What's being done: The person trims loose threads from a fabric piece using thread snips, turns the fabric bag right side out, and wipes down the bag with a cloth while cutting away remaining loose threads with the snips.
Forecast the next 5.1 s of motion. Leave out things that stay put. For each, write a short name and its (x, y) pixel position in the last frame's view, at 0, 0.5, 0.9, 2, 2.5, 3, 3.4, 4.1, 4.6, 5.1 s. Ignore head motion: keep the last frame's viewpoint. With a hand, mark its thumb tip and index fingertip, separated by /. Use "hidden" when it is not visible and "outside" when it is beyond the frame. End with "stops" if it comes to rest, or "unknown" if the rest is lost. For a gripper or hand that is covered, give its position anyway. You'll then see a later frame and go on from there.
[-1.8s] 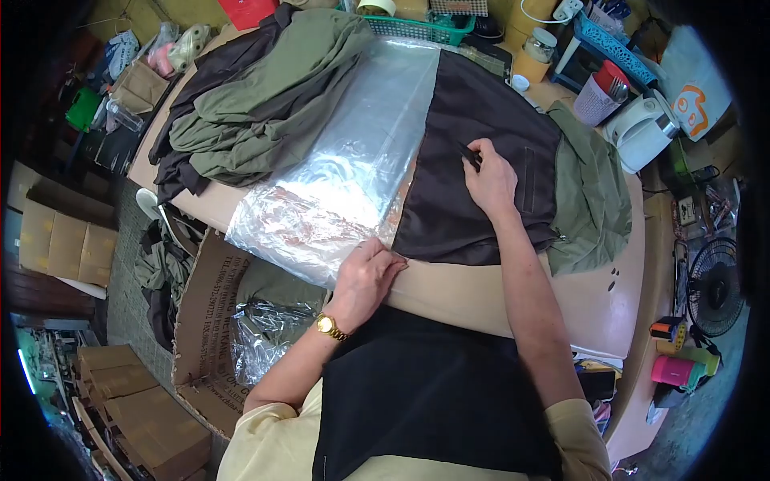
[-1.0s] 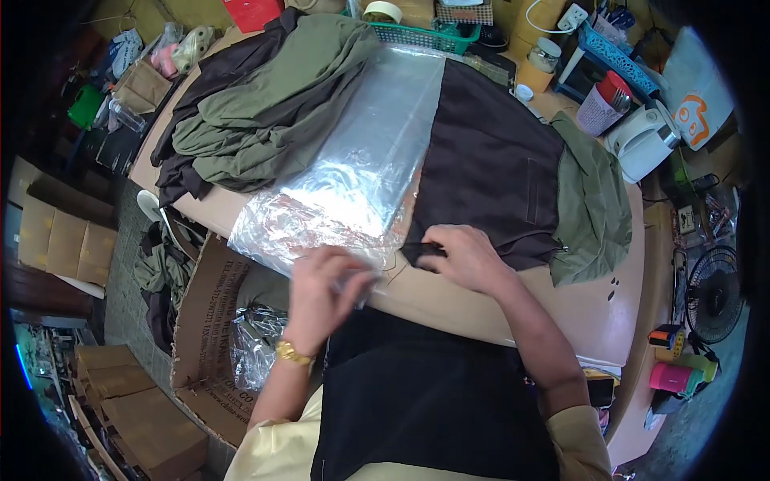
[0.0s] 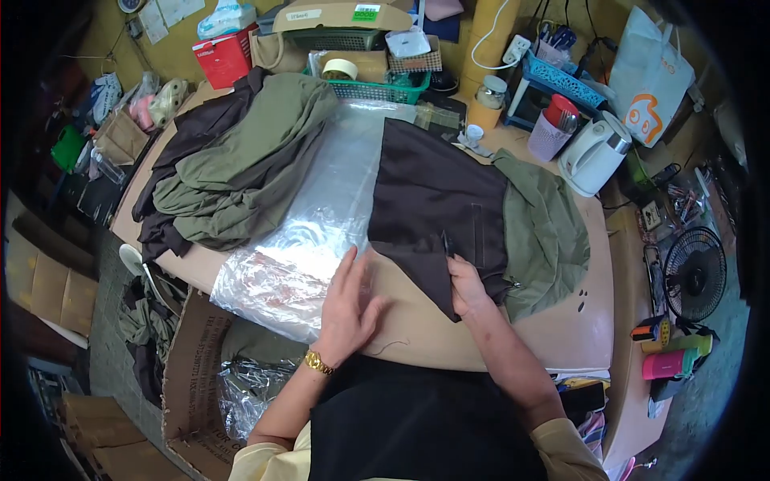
olive green fabric bag with dark lining: (479, 216) (457, 233) (461, 229) (462, 229) (462, 229) (462, 229) (454, 226) stops
black thread snips: (448, 245) (390, 178) (393, 198) (404, 175) (407, 176) (397, 189) (376, 200) stops
left hand: (384, 297)/(372, 250) (382, 240)/(367, 229) (325, 262)/(322, 285) (360, 183)/(357, 185) (342, 185)/(350, 196) (362, 199)/(363, 206) (359, 195)/(357, 204) (355, 193)/(354, 203) (354, 190)/(353, 202) (353, 188)/(352, 199)
right hand: (437, 251)/(426, 249) (369, 189)/(389, 174) (381, 193)/(390, 193) (406, 173)/(400, 177) (406, 174)/(403, 167) (392, 185)/(390, 172) (375, 203)/(377, 195) (376, 199)/(382, 185) stops

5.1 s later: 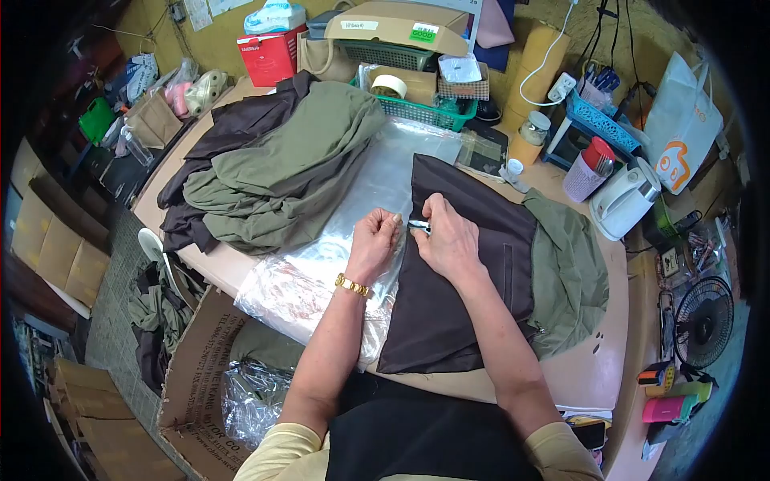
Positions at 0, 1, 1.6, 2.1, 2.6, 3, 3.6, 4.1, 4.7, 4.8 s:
olive green fabric bag with dark lining: (491, 265) (504, 271) (485, 264) (512, 290) (452, 254) (438, 281) (439, 281) (431, 292) (422, 237) (412, 274)
black thread snips: (419, 225) (425, 236) (585, 263) (589, 220) (648, 228) (597, 244) (597, 254) stops
left hand: (399, 212)/(396, 224) (323, 224)/(348, 186) (422, 393)/(433, 371) (473, 370)/(473, 338) (436, 380)/(423, 335) (426, 394)/(459, 359) (430, 389)/(462, 358) (428, 298)/(413, 286) (405, 277)/(431, 266) (404, 283)/(429, 271)
right hand: (419, 228)/(430, 210) (409, 236)/(423, 234) (562, 256)/(560, 262) (547, 213)/(548, 204) (588, 197)/(584, 194) (564, 239)/(569, 235) (579, 251)/(572, 251) (531, 332)/(535, 311) (462, 323)/(459, 298) (441, 325)/(435, 305)

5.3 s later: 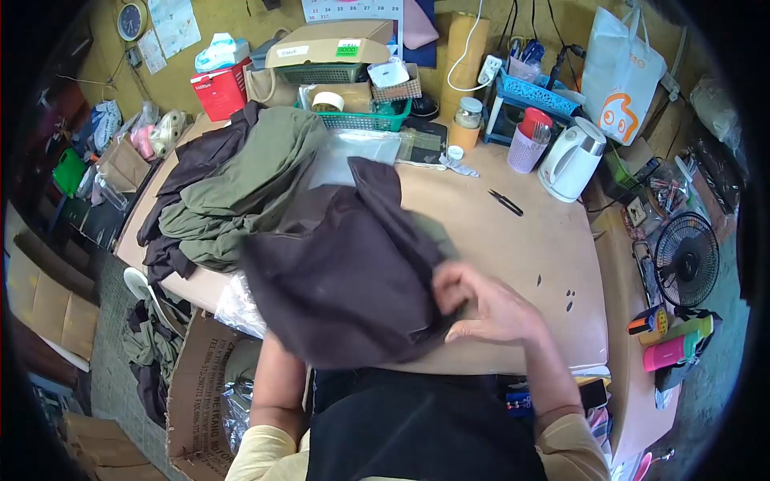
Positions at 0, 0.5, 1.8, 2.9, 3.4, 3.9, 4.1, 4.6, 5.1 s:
olive green fabric bag with dark lining: (349, 271) (399, 224) (447, 224) (516, 312) (494, 277) (511, 301) (482, 325) (518, 302) (453, 222)
left hand: (313, 221)/(327, 196) (448, 285)/(445, 285) (488, 295)/(510, 295) (457, 240)/(455, 216) (539, 189)/(537, 182) (462, 184)/(454, 196) (448, 195)/(446, 223) (435, 199)/(434, 198) (374, 214)/(388, 201)
right hand: (453, 346)/(449, 305) (479, 247)/(475, 217) unknown

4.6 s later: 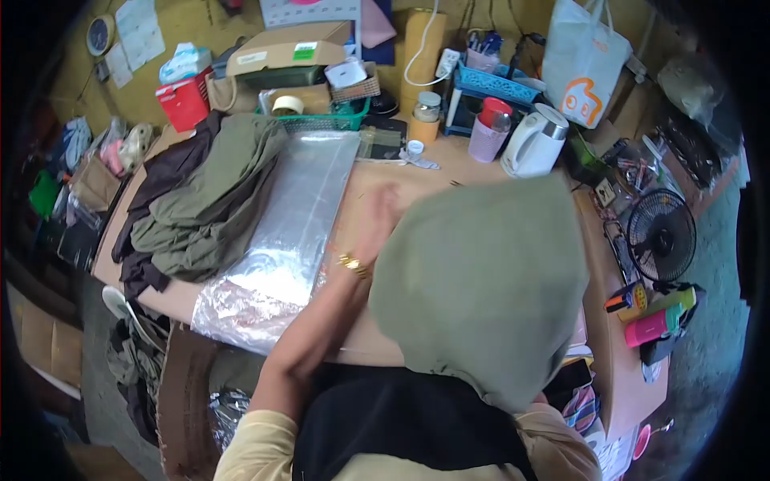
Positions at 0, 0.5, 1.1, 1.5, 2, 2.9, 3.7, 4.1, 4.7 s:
olive green fabric bag with dark lining: (481, 289) (406, 213) (355, 259) (396, 306) (387, 258) (386, 242) (389, 236) (394, 230) (401, 234)
left hand: (390, 193)/(391, 192) (319, 211)/(331, 197) (257, 161)/(249, 140) (295, 274)/(313, 269) (260, 210)/(289, 192) (360, 312)/(357, 275) (382, 276)/(384, 259) (404, 255)/(399, 259) (336, 297)/(330, 276)
right hand: (445, 210)/(436, 200) (405, 208)/(413, 205) (491, 313)/(474, 283) (503, 309)/(488, 299) (509, 218)/(485, 202) (466, 305)/(459, 275) (382, 310)/(392, 271) (385, 318)/(388, 276) (442, 276)/(443, 256)

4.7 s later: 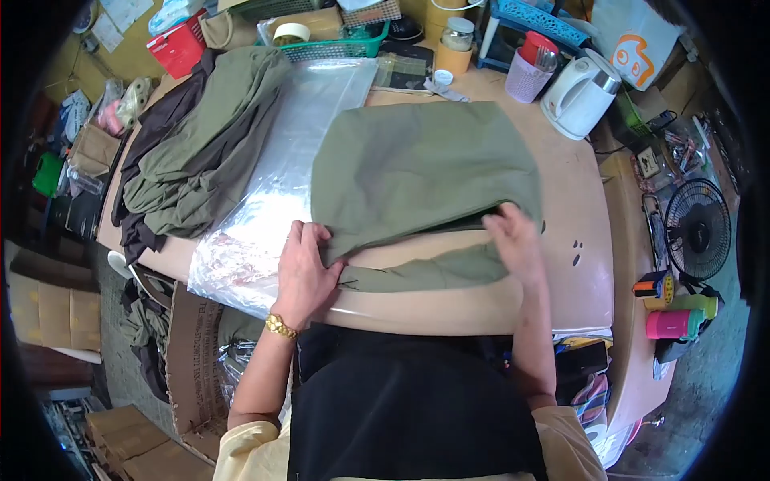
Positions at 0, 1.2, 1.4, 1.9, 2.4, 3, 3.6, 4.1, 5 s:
olive green fabric bag with dark lining: (423, 180) (418, 188) (413, 197) (394, 202) (376, 193) (403, 164) stops
left hand: (342, 254)/(335, 230) (313, 259)/(307, 261) (294, 266)/(289, 258) (302, 133)/(299, 134) (273, 126)/(277, 132) (292, 155)/(280, 189) (338, 203)/(357, 198) (333, 224)/(347, 214) (322, 198)/(356, 193)
right hand: (470, 234)/(474, 209) (499, 225)/(499, 230) (526, 243)/(531, 247) (488, 116)/(487, 116) (456, 120)/(463, 102) (392, 260)/(402, 238) (413, 278)/(432, 278) (367, 200)/(385, 216) (366, 216)/(387, 223)

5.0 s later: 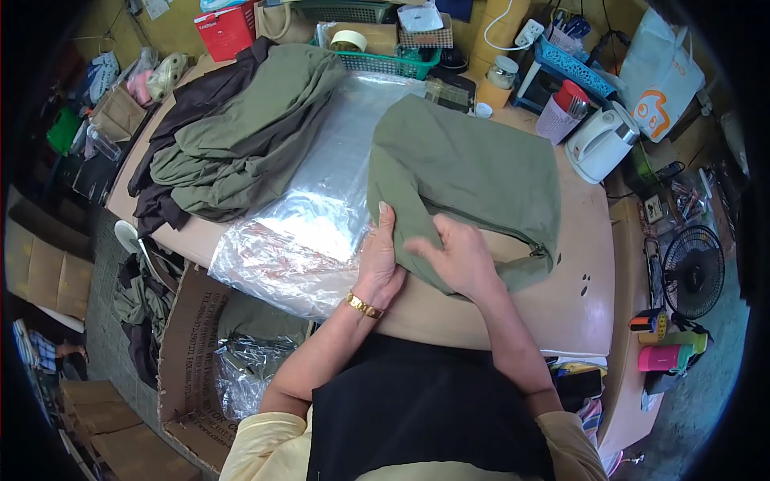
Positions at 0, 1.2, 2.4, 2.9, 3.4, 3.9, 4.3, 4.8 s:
olive green fabric bag with dark lining: (467, 186) (467, 182) (463, 178) (480, 185) (492, 188) (484, 187) (493, 191) (474, 240)
left hand: (381, 204)/(409, 205) (405, 225)/(414, 211) (405, 226)/(417, 220) (429, 296)/(404, 302) (530, 264)/(518, 261) (532, 254)/(520, 246) (526, 272)/(514, 247) (372, 285)/(371, 252)
right hand: (424, 226)/(440, 236) (430, 209)/(443, 208) (465, 236)/(464, 237) (575, 236)/(576, 232) (543, 280)/(527, 271) (531, 262)/(523, 252) (552, 261)/(561, 261) (554, 287)/(553, 272)

